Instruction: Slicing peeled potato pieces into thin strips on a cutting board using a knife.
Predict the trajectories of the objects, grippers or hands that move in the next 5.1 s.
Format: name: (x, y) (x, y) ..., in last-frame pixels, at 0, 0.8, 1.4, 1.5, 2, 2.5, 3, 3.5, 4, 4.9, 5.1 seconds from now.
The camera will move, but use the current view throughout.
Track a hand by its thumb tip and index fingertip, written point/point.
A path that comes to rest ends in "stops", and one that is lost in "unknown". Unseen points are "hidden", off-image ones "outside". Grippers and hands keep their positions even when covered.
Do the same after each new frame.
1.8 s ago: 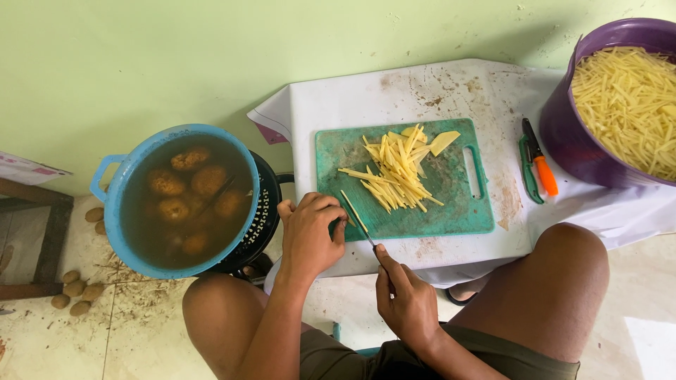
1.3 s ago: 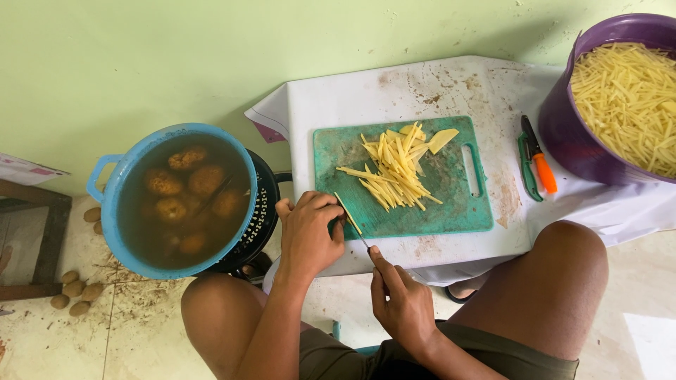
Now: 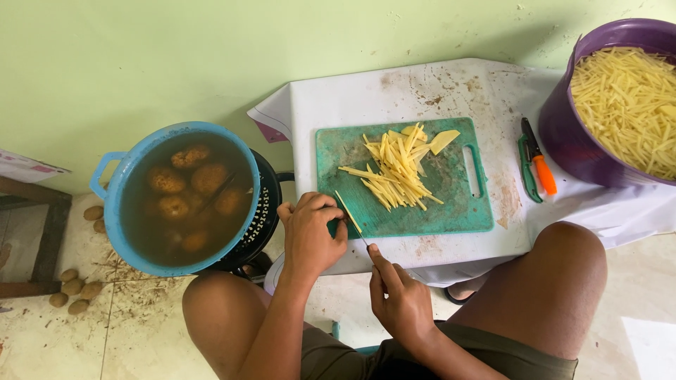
black-handled kitchen knife: (361, 235) (387, 218) (383, 218) (384, 217) (386, 216) (399, 212) (375, 244) (472, 156) (502, 96) (506, 90) (505, 89)
small peeled potato piece: (349, 216) (369, 195) (367, 198) (369, 197) hidden hidden hidden hidden hidden hidden hidden
left hand: (341, 224)/(343, 221) (342, 216)/(342, 207) (365, 226)/(359, 206) (370, 228)/(363, 204) (390, 239)/(378, 195) (366, 225)/(363, 183) (330, 211)/(330, 185) (334, 209)/(338, 185) (444, 166)/(446, 153) (440, 155)/(447, 141) (438, 157)/(447, 141)
right hand: (379, 273)/(376, 246) (404, 254)/(394, 233) (400, 254)/(391, 232) (401, 253)/(392, 232) (401, 251)/(393, 231) (415, 250)/(416, 225) (396, 271)/(393, 250) (492, 189)/(474, 170) (501, 122)/(496, 119) (505, 116)/(504, 108) (504, 116)/(503, 109)

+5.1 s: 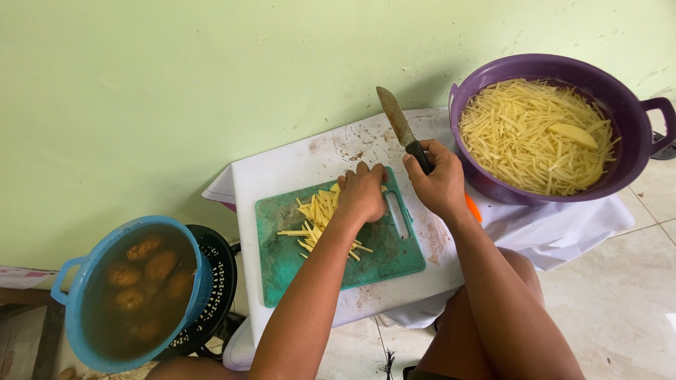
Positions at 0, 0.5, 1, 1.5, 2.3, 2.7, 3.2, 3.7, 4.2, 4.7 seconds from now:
black-handled kitchen knife: (406, 136) (407, 136) (360, 184) (322, 275) (307, 281) (308, 281) (313, 284) (317, 287) (313, 282) (319, 285)
half-moon potato slice: (381, 188) (341, 188) (282, 266) (287, 268) (290, 272) stops
left hand: (376, 198)/(382, 182) (342, 196)/(341, 188) (280, 269)/(271, 255) (284, 275)/(286, 268) stops
right hand: (409, 159)/(410, 152) (411, 158)/(410, 152) (379, 206)/(370, 200) (336, 300)/(335, 279) (329, 317)/(313, 283) (329, 318)/(314, 285) (327, 312)/(326, 286) (335, 318)/(339, 299) (327, 308)/(335, 294) (332, 313)/(342, 303)

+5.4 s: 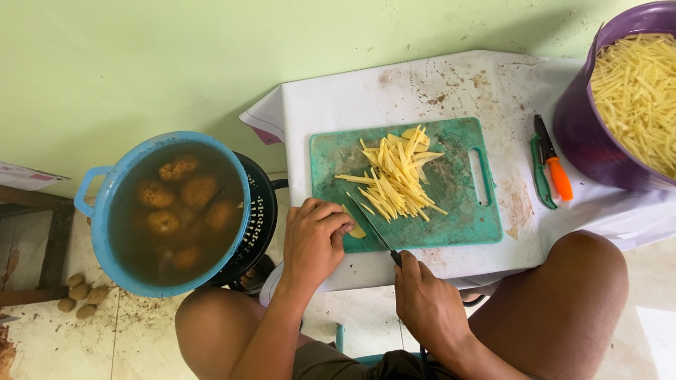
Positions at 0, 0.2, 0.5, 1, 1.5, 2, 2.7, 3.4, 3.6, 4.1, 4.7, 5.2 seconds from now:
right hand: (397, 276)/(408, 256) (392, 281)/(400, 263) (389, 281)/(399, 262) (390, 281)/(398, 261) (384, 275)/(397, 258) (385, 274)/(397, 261) (390, 279)/(398, 263) (398, 283)/(407, 263) (391, 281)/(400, 264) (390, 283)/(400, 262) (383, 274)/(392, 261) (386, 275)/(395, 257)

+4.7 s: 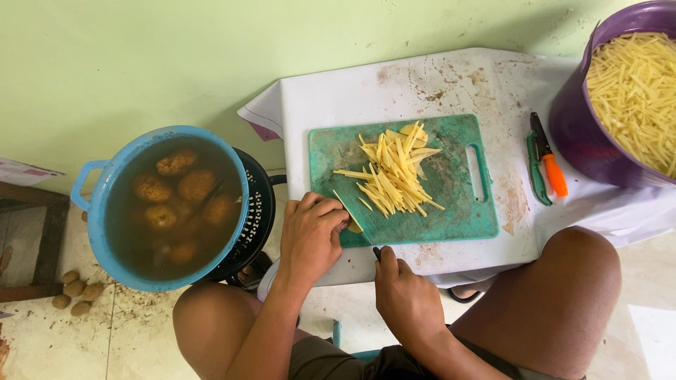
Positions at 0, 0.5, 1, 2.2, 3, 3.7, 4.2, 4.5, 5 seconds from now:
black-handled kitchen knife: (367, 237) (369, 237) (382, 252) (372, 244) (369, 241) (373, 243) (378, 247) (371, 240) (377, 236)
right hand: (379, 269)/(388, 256) (382, 270)/(391, 253) (398, 287)/(406, 270) (388, 277)/(395, 261) (383, 273)/(392, 261) (388, 278)/(397, 264) (392, 282)/(401, 266) (384, 274)/(394, 257) (391, 271)/(398, 255)

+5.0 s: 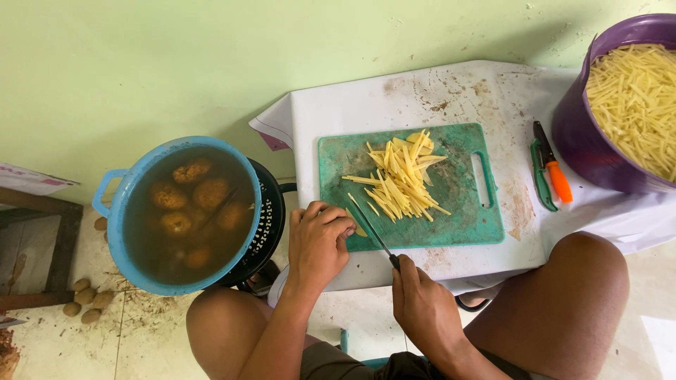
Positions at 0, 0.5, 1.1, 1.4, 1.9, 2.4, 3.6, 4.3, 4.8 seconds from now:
black-handled kitchen knife: (382, 243) (374, 248) (374, 248) (371, 245) (382, 256) (389, 265) (378, 249) stops
right hand: (396, 277)/(403, 261) (389, 279)/(396, 265) (388, 280)/(397, 267) (385, 277)/(394, 267) (396, 291)/(406, 278) (404, 300)/(414, 284) (393, 281)/(401, 268) stops

